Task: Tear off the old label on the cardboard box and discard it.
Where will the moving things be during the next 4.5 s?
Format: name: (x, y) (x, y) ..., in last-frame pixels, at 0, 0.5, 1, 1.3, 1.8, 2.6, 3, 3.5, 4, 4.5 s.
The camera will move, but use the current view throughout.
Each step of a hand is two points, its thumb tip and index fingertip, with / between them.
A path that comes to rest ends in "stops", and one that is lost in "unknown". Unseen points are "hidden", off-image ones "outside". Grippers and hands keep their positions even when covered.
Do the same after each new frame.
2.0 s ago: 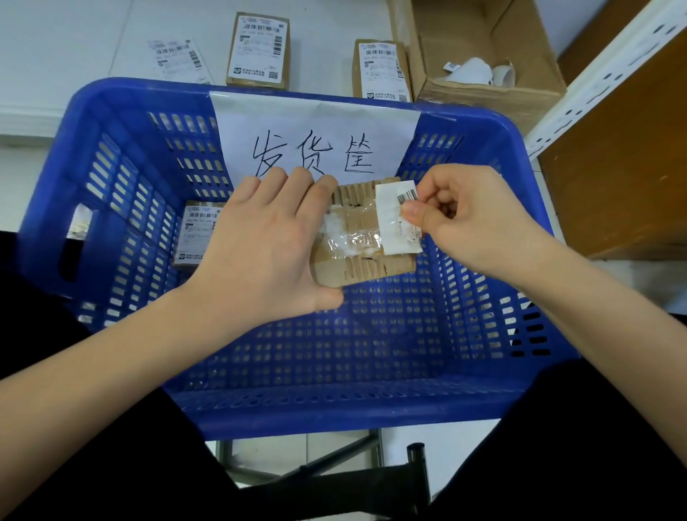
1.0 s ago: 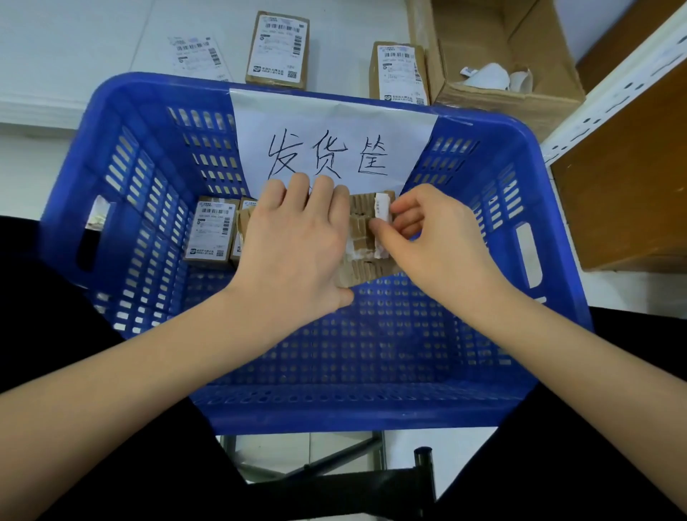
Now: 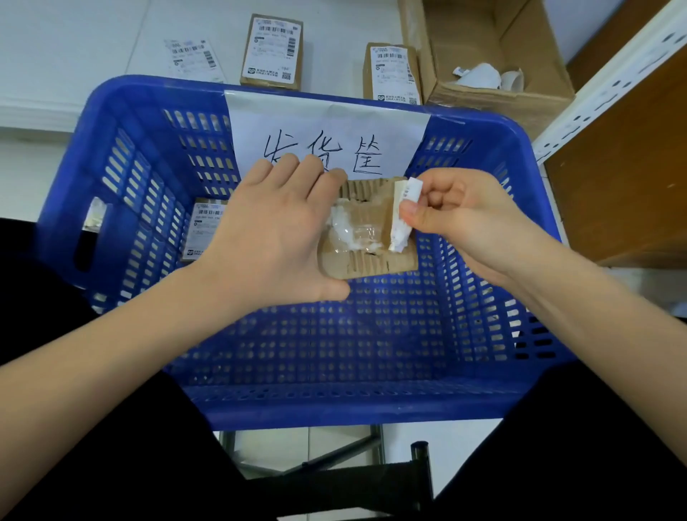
old white label scrap: (404, 215) (389, 215) (394, 203) (398, 202) (396, 201) (396, 198) (375, 204) (380, 214) (405, 200) (416, 183)
left hand: (340, 277)/(318, 188) (321, 280)/(306, 192) (346, 256)/(311, 185) (341, 269)/(312, 188) (343, 264)/(312, 187) (333, 290)/(307, 206) (325, 285)/(295, 209) (324, 290)/(300, 213) (328, 277)/(301, 190) (327, 282)/(300, 192)
right hand: (392, 211)/(392, 210) (371, 215)/(388, 217) (391, 180)/(401, 199) (400, 176)/(412, 200) (395, 196)/(393, 206) (405, 201)/(411, 199) (367, 192)/(377, 203) (371, 209)/(385, 224) (396, 195)/(402, 212) (411, 178)/(414, 187)

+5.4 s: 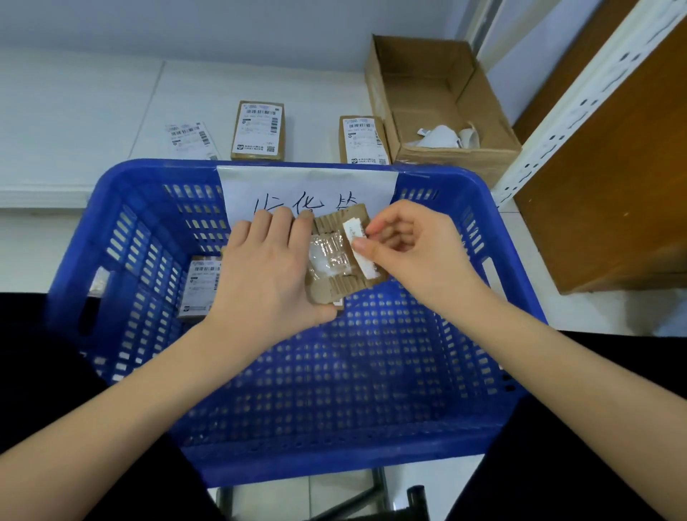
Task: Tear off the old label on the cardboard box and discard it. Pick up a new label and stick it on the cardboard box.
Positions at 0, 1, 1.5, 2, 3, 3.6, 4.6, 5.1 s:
small taped cardboard box: (330, 256) (405, 175) (414, 131) (394, 100) (350, 125) (303, 160) (211, 90) (207, 90)
old white label scrap: (361, 247) (424, 156) (446, 108) (468, 105) hidden (434, 143) stops
left hand: (330, 304)/(290, 230) (411, 215)/(389, 141) (417, 164)/(401, 96) (396, 133)/(380, 69) (348, 156)/(336, 93) (278, 206)/(275, 126) (176, 146)/(151, 144) (204, 159)/(173, 149)
right hand: (353, 241)/(364, 232) (440, 207)/(444, 183) (455, 107)/(453, 103) (469, 108)/(470, 102) (382, 122)/(381, 48) (331, 196)/(315, 115) (200, 117)/(230, 65) (196, 115)/(226, 69)

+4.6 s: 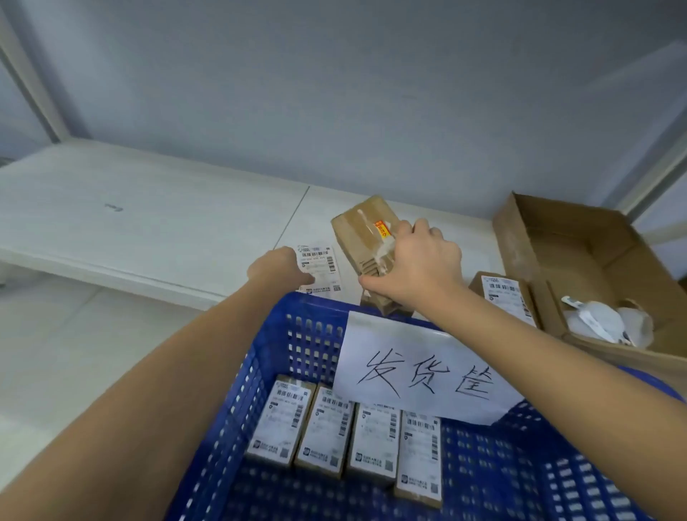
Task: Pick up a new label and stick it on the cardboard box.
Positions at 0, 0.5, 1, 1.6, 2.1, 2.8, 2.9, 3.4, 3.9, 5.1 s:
small taped cardboard box: (374, 245) (364, 239) (376, 243) (456, 291) (550, 477) outside (571, 519) (566, 520) (564, 519) outside
new printed shipping label: (319, 269) (319, 269) (315, 260) (377, 223) (487, 347) (491, 368) (491, 372) (491, 376) (490, 380) (506, 394)
left hand: (311, 276)/(289, 269) (327, 285)/(301, 269) (309, 276)/(297, 270) (385, 258)/(386, 256) (526, 419)/(520, 390) (529, 447)/(523, 418) (528, 451)/(519, 420) (527, 457)/(508, 424) (526, 461)/(508, 427) (575, 481)/(572, 481)
right hand: (357, 270)/(397, 224) (349, 261)/(386, 223) (359, 262)/(399, 225) (415, 307)/(479, 268) (538, 477)/(554, 412) outside/(579, 487) (599, 512)/(574, 487) (593, 507)/(579, 493) (585, 504)/(574, 495) (579, 505)/(573, 504)

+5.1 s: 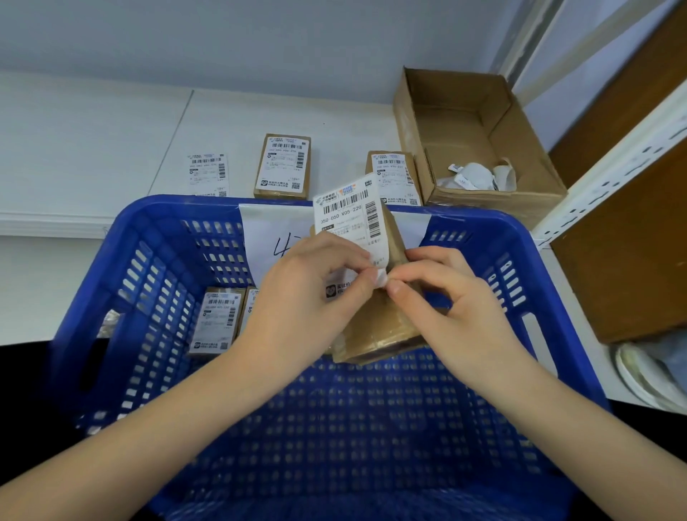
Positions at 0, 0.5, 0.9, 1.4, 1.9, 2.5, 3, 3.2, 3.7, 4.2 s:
small taped cardboard box: (376, 299) (379, 295) (386, 295) (387, 300) (376, 330) (401, 329) (437, 300) (449, 302) (441, 311) (400, 313)
new printed shipping label: (351, 231) (352, 231) (364, 254) (387, 245) (364, 265) (337, 274) (315, 262) (315, 258) (339, 232) (372, 251)
translucent label backing paper: hidden (370, 270) (379, 265) (380, 300) (357, 330) (378, 285) (409, 277) (419, 284) (423, 276) (411, 274)
left hand: (379, 270)/(381, 273) (319, 239)/(328, 212) (333, 253)/(358, 248) (358, 289)/(379, 280) (370, 288)/(345, 307) (320, 255)/(325, 261) (291, 241)/(295, 243) (283, 236)/(289, 238) (304, 231)/(307, 227) (337, 261)/(342, 263)
right hand: (383, 286)/(372, 282) (393, 288)/(385, 290) (409, 266)/(390, 276) (394, 272)/(388, 274) (370, 310)/(366, 309) (396, 293)/(388, 292) (446, 285)/(438, 283) (464, 288)/(455, 283) (457, 287)/(450, 283) (415, 282)/(405, 281)

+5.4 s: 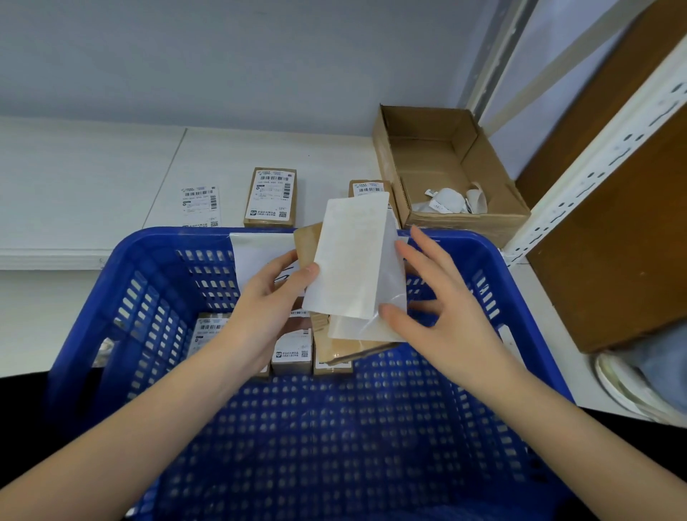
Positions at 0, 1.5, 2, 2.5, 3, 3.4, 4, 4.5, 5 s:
small taped cardboard box: (338, 301) (401, 207) (401, 214) (392, 223) (361, 273) (337, 320) (362, 295) (324, 272) (350, 271)
new printed shipping label: (348, 255) (404, 173) (406, 187) (397, 199) (365, 243) (337, 285) (285, 272) (329, 275) (347, 282)
translucent label backing paper: (389, 285) (460, 170) (441, 194) (428, 193) (417, 192) stops
left hand: (311, 263)/(310, 246) (386, 170)/(363, 159) (389, 182)/(369, 171) (378, 192)/(361, 180) (338, 241)/(325, 226) (305, 287)/(299, 269) (264, 240)/(270, 252) (320, 291)/(330, 312) (339, 262)/(310, 263)
right hand: (378, 306)/(391, 232) (494, 178)/(489, 183) (461, 184)/(466, 168) (438, 195)/(438, 177) (418, 250)/(414, 228) (362, 316)/(357, 291) (378, 292)/(362, 285) (342, 277)/(334, 287) (363, 271)/(355, 268)

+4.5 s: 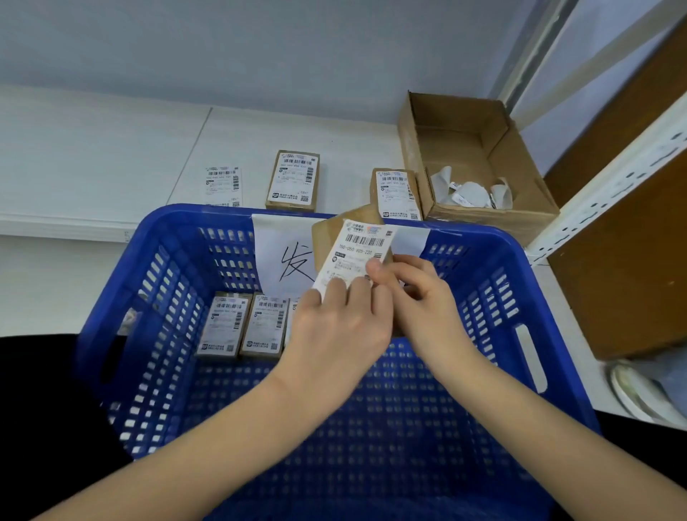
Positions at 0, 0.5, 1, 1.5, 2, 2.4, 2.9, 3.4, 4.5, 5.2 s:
small taped cardboard box: (349, 258) (373, 258) (371, 259) (408, 246) (377, 267) (360, 275) (357, 274) (356, 275) (366, 292) (364, 279)
new printed shipping label: (353, 261) (370, 269) (358, 254) (340, 265) (356, 252) (358, 266) (357, 270) (356, 272) (366, 291) (362, 278)
left hand: (345, 275)/(352, 298) (366, 248)/(332, 248) (340, 256)/(337, 264) (317, 259)/(308, 268) (328, 255)/(337, 262) (332, 266)/(338, 271) (332, 269)/(336, 270) (332, 272)/(336, 271) (339, 283)/(342, 284) (342, 266)/(325, 283)
right hand: (367, 264)/(357, 273) (387, 260)/(378, 256) (390, 287)/(371, 263) (416, 272)/(421, 231) (388, 288)/(418, 240) (398, 281)/(388, 258) (390, 288)/(384, 261) (379, 304)/(390, 262) (396, 274)/(405, 230) (378, 297)/(403, 229)

